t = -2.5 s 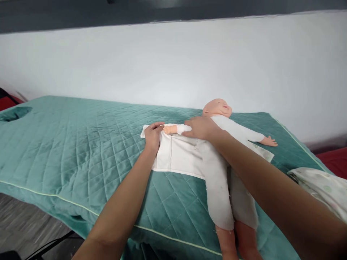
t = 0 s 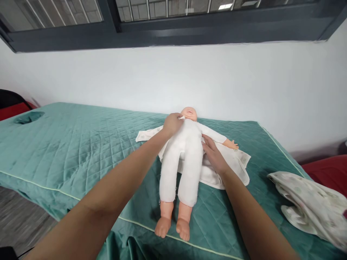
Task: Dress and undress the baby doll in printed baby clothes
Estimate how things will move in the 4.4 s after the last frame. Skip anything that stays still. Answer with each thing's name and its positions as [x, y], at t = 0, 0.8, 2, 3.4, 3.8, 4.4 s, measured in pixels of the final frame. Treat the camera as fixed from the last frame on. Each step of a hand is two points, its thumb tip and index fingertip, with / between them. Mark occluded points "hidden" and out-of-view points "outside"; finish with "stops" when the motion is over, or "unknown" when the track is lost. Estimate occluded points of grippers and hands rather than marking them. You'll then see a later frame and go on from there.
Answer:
baby doll with white cloth body: [184, 146] [185, 147] [182, 143] [178, 139] [180, 140] [180, 153]
printed baby shirt: [209, 160] [183, 143] [214, 166] hidden [222, 154] [199, 141]
left hand: [183, 120]/[185, 120] [180, 166]/[175, 161] [217, 140]/[221, 138] [208, 140]/[211, 141] [211, 139]/[210, 137] [204, 132]/[208, 126]
right hand: [201, 142]/[200, 134] [201, 142]/[200, 135] [200, 144]/[197, 144] unknown

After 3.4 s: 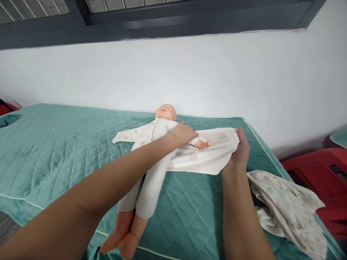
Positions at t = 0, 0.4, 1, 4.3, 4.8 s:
baby doll with white cloth body: [157, 139] [160, 139] [157, 153] hidden [163, 143]
printed baby shirt: hidden [187, 155] [174, 140] hidden [165, 134]
left hand: [188, 138]/[191, 139] [191, 138]/[191, 135] [181, 130]/[187, 124] unknown

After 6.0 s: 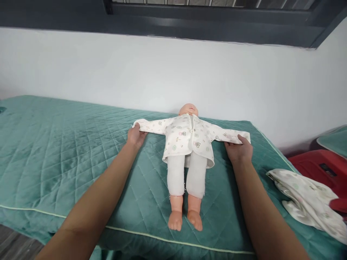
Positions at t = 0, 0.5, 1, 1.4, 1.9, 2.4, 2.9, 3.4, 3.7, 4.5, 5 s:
printed baby shirt: [189, 135] [189, 134] [187, 137] [186, 136] [189, 137] [189, 137] [197, 139] [204, 137] [210, 145] [221, 162] [221, 162]
printed baby pants: [308, 199] [308, 199] [308, 199] [308, 199] [308, 199] [308, 199] [308, 199] [308, 199] [308, 199] [278, 208] hidden
left hand: [139, 123]/[142, 121] [146, 127]/[147, 119] [156, 131]/[163, 127] [158, 132]/[164, 128] [166, 146]/[169, 138] [171, 156]/[174, 144] [159, 134]/[157, 141] [146, 137]/[146, 148] [145, 143]/[146, 156] [181, 195]/[177, 216] [214, 252]/[202, 217]
right hand: [237, 136]/[237, 131] [222, 130]/[226, 125] unknown

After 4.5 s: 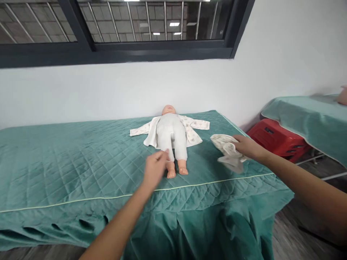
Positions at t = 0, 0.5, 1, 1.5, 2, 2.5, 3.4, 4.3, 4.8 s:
printed baby pants: [229, 151] [186, 164] [179, 153] [174, 142] [168, 160] [162, 165] [174, 181] [174, 175] [176, 181]
left hand: [171, 151]/[171, 164] [177, 144]/[173, 138] [167, 135]/[158, 120] [160, 126]/[163, 123] [173, 125]/[164, 120] [160, 104]/[164, 113] [180, 166]/[184, 150] [176, 153]/[176, 152] [180, 163]/[181, 164]
right hand: [227, 144]/[230, 145] [186, 160]/[177, 131] [181, 146]/[172, 141] [182, 129]/[174, 128] [175, 98]/[177, 98] [164, 147]/[167, 146] unknown

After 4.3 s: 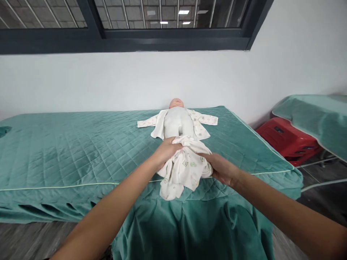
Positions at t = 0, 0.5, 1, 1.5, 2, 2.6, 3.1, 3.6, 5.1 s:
printed baby pants: [183, 166] [184, 173] [181, 154] [180, 142] [173, 140] [173, 139] [173, 139] [174, 139] [179, 138]
left hand: [186, 145]/[186, 145] [189, 156]/[189, 157] [189, 140]/[189, 136] [182, 125]/[181, 122] [176, 124]/[175, 123] [176, 124]/[176, 123] [175, 123]/[176, 124] [176, 126]/[174, 127] [179, 129]/[179, 126]
right hand: [194, 152]/[190, 152] [194, 156]/[192, 154] [197, 140]/[195, 136] [196, 129]/[194, 127] [177, 130]/[177, 124] [175, 128]/[179, 128] [174, 129]/[176, 128] [178, 127]/[180, 127] [176, 124]/[175, 124]

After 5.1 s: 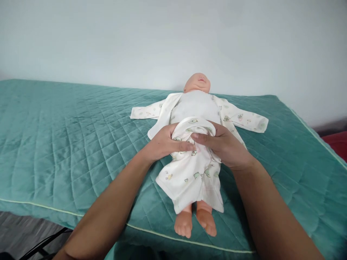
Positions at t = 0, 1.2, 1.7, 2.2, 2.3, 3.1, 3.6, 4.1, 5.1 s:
printed baby pants: [191, 165] [202, 191] [207, 208] [198, 211] [196, 208] [200, 207] [205, 207] [199, 204] [175, 186]
left hand: [195, 144]/[195, 134] [197, 192]/[194, 195] [200, 248]/[194, 220] [178, 242]/[176, 225] [175, 240]/[175, 223] [171, 223]/[179, 222] [177, 212]/[184, 211] [170, 180]/[170, 187] [172, 138]/[169, 145]
right hand: [191, 135]/[188, 131] [193, 160]/[190, 155] [195, 173]/[191, 169] [193, 175]/[189, 172] [192, 176]/[189, 171] [197, 170]/[190, 170] [196, 172]/[191, 172] [191, 179]/[185, 172] [186, 164]/[191, 164]

